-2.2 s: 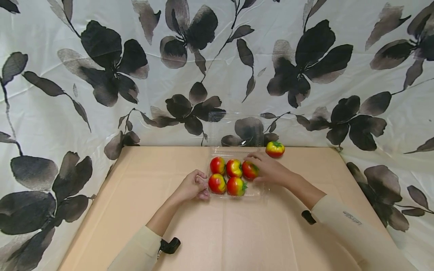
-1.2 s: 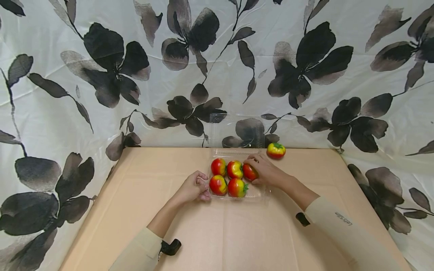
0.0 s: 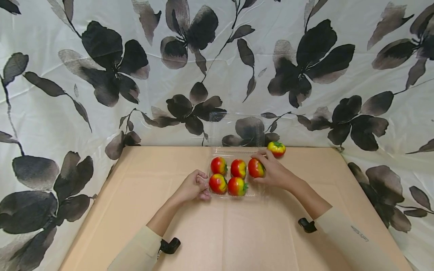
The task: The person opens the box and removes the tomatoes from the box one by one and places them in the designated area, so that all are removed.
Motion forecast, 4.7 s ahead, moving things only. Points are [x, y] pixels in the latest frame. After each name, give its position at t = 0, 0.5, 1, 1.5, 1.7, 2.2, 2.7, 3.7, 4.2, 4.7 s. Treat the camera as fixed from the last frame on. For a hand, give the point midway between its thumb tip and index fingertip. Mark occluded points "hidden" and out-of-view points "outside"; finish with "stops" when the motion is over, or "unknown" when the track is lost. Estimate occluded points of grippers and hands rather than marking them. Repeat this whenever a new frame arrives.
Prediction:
red and yellow tomato: [256, 168] [263, 165] [271, 163] [280, 163] [284, 163] [294, 158] [300, 157] [298, 152] stops
right hand: [252, 169] [258, 167] [268, 163] [276, 164] [280, 163] [293, 157] [298, 156] [298, 151] stops

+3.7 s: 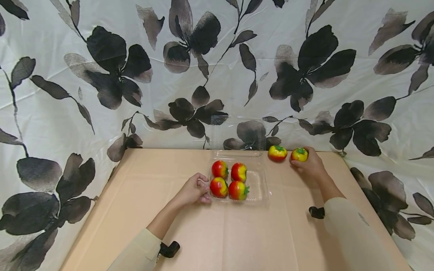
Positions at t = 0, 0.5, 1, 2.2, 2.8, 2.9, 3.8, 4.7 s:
right hand: [299, 155] [298, 154] [298, 154] [300, 154] [303, 155] [302, 156] [271, 168] [244, 184]

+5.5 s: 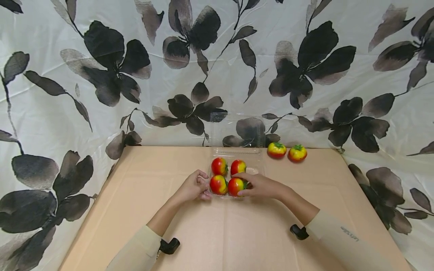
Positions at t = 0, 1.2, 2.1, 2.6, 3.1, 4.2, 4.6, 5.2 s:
red and yellow tomato: [237, 187] [238, 186] [243, 184] [250, 179] [260, 176] [289, 167] [302, 160] [316, 154]
right hand: [234, 187] [233, 187] [238, 184] [245, 181] [256, 177] [287, 168] [300, 159] [313, 153]

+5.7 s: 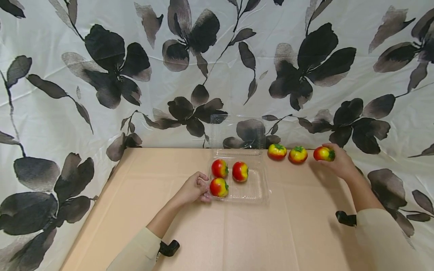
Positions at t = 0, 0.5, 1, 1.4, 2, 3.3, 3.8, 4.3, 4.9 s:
right hand: [323, 154] [320, 157] [321, 158] [321, 157] [319, 155] [324, 155] [324, 157] [307, 158] [279, 166]

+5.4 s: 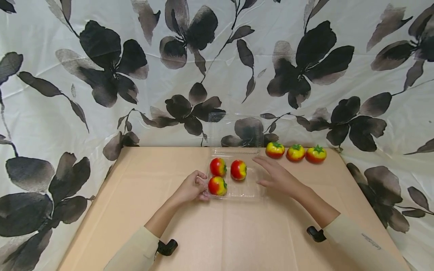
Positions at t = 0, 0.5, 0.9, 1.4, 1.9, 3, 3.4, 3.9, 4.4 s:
red and yellow tomato: [238, 170] [238, 170] [238, 171] [237, 172] [236, 174] [235, 174] [237, 171] [244, 170] [256, 165]
right hand: [254, 171] [239, 173] [236, 173] [233, 175] [232, 176] [229, 176] [232, 174] [238, 172] [253, 166]

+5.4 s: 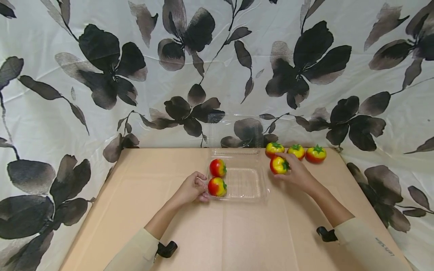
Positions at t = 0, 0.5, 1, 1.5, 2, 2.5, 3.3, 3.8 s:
right hand: [275, 165] [275, 169] [274, 169] [272, 169] [272, 168] [273, 168] [271, 167] [253, 174]

